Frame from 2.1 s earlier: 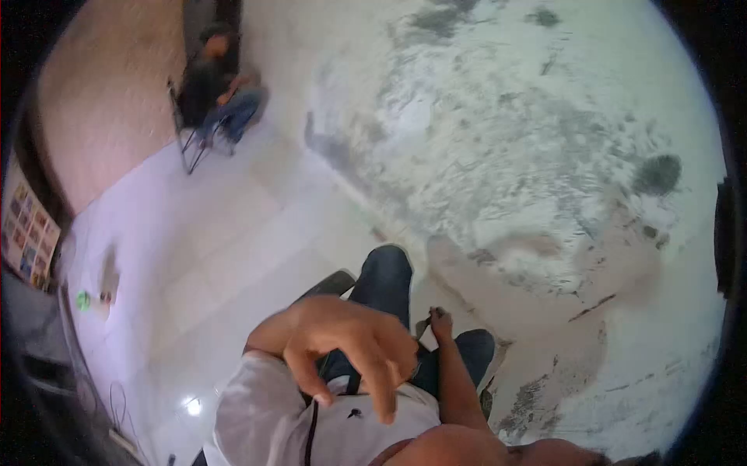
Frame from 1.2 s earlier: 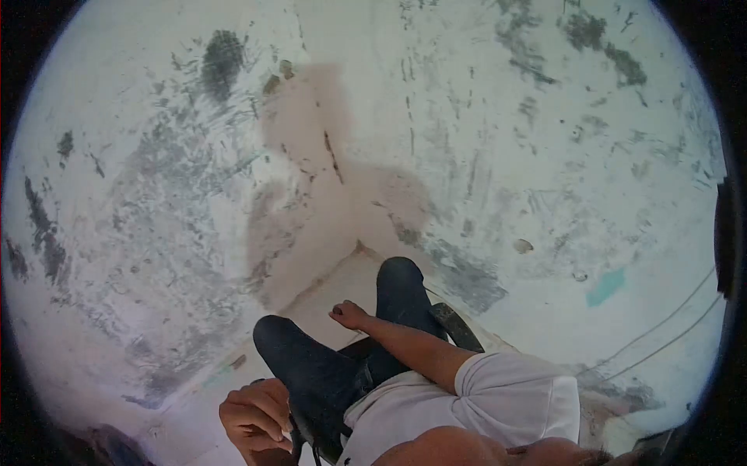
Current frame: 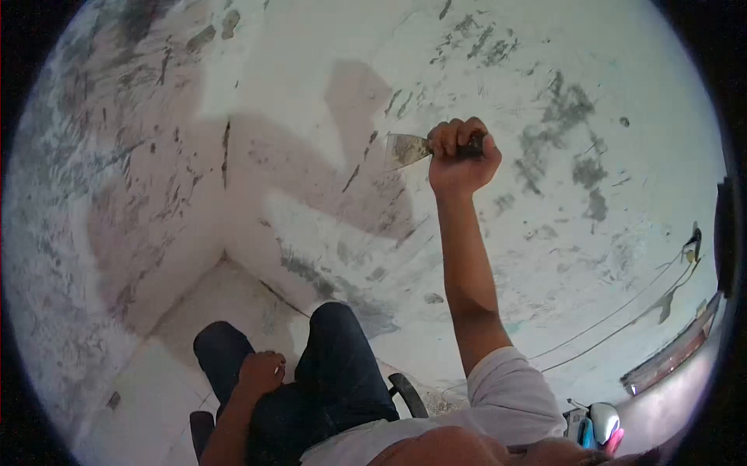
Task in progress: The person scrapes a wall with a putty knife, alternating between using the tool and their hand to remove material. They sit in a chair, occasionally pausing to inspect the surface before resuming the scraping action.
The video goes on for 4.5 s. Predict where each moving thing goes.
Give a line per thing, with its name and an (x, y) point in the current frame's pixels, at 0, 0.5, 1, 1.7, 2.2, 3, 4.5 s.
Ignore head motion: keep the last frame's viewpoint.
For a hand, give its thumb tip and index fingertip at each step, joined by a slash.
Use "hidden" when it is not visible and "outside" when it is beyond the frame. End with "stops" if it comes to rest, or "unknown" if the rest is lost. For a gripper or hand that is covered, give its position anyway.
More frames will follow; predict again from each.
putty knife with black handle: (430, 147) (465, 53) (507, 30) (461, 18) (466, 19) outside outside
right hand: (494, 137)/(467, 142) (541, 60)/(501, 62) (602, 51)/(557, 42) outside/(495, 14) outside/(497, 11) outside outside

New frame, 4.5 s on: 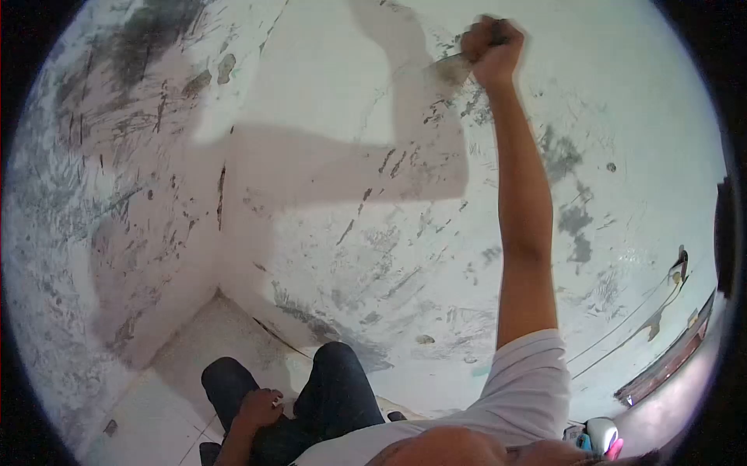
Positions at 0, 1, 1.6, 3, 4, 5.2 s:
putty knife with black handle: (468, 58) (451, 61) (468, 61) (486, 84) (455, 75) (327, 201)
right hand: (494, 18)/(483, 41) (497, 18)/(478, 35) (532, 25)/(504, 41) (554, 84)/(525, 88) (507, 43)/(490, 59) (307, 210)/(324, 206)

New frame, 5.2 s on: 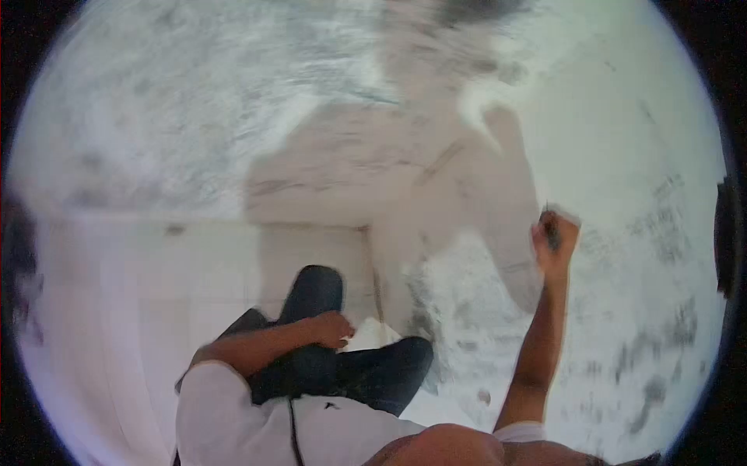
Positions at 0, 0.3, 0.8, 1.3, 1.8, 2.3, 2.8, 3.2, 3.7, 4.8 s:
putty knife with black handle: (550, 230) (374, 293) hidden hidden hidden hidden (284, 314) (266, 315) (261, 320) hidden
cigarette: (348, 339) hidden hidden hidden hidden hidden (250, 316) (232, 318) (218, 312) hidden
left hand: (345, 344)/(350, 336) (345, 343)/(345, 336) (342, 340)/(349, 334) (332, 329)/(333, 324) (313, 332)/(311, 326) (286, 330)/(282, 321) (250, 326)/(248, 313) (232, 329)/(228, 314) (222, 319)/(220, 309) (320, 311)/(324, 304)
right hand: (533, 224)/(544, 231) (379, 278)/(381, 284) (349, 325)/(351, 323) (336, 325)/(338, 323) (317, 321)/(320, 320) (297, 316)/(301, 315) (271, 310)/(274, 306) (256, 313)/(261, 310) (255, 319)/(259, 317) (312, 335)/(312, 333)

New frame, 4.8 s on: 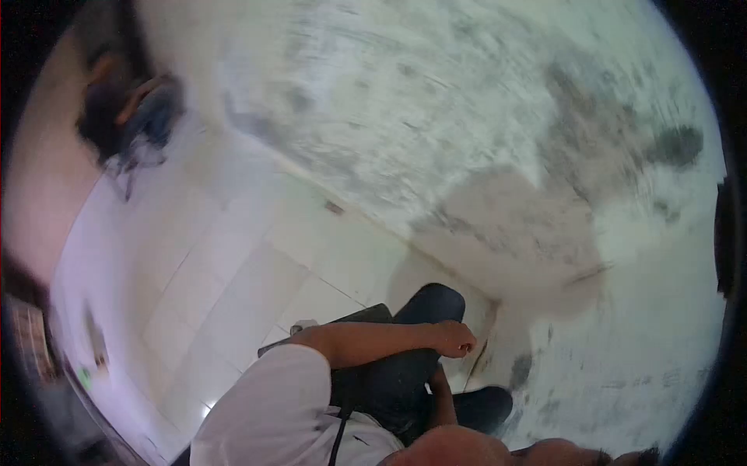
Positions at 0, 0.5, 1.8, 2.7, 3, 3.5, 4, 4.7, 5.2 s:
cigarette: hidden (477, 384) (500, 376) (499, 360) (499, 362) (499, 367) (501, 368) (506, 359) (503, 359)
left hand: (466, 351)/(471, 348) (475, 388)/(479, 385) (501, 382)/(501, 381) (501, 363)/(502, 362) (502, 365)/(504, 364) (498, 372)/(500, 371) (501, 374)/(502, 373) (502, 365)/(510, 364) (499, 365)/(507, 364)
right hand: (428, 368)/(427, 365) (462, 373)/(463, 374) unknown

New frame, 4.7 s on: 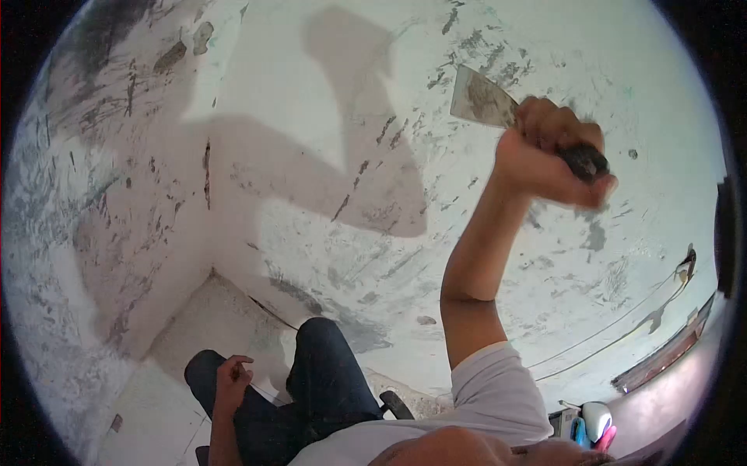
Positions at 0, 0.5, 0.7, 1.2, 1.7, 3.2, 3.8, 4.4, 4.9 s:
putty knife with black handle: (518, 118) (506, 99) (490, 88) (504, 74) (506, 82) (470, 63) (495, 36) (489, 45) (471, 72)
right hand: (592, 135)/(544, 121) (571, 94)/(520, 82) (561, 90)/(507, 84) (597, 83)/(550, 80) (593, 91)/(549, 87) (539, 41)/(504, 53) (592, 19)/(541, 20) (564, 21)/(533, 21) (557, 57)/(510, 57)

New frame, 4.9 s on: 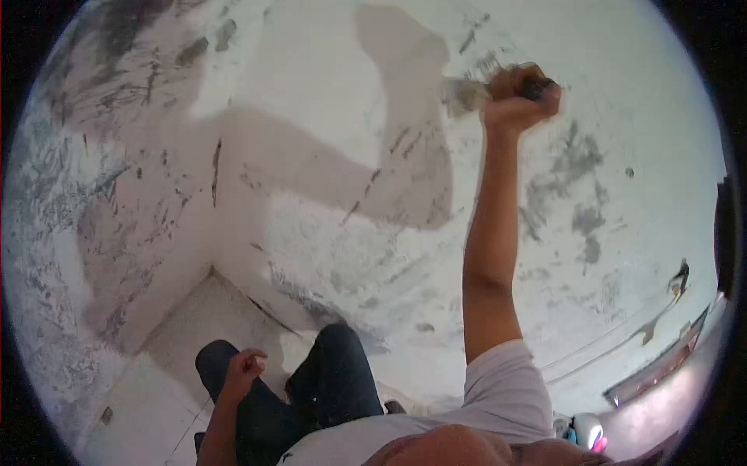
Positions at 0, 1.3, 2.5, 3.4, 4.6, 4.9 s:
putty knife with black handle: (488, 94) (283, 395) (398, 173) (393, 168) (382, 158) (405, 177)
cigarette: (259, 361) (285, 389) (246, 381) stops
left hand: (263, 366)/(265, 357) (291, 395)/(285, 386) (253, 385)/(249, 377) stops
right hand: (566, 85)/(524, 82) (279, 396)/(283, 395) (446, 202)/(419, 186) (440, 211)/(417, 199) (421, 185)/(405, 170) (421, 181)/(406, 173)

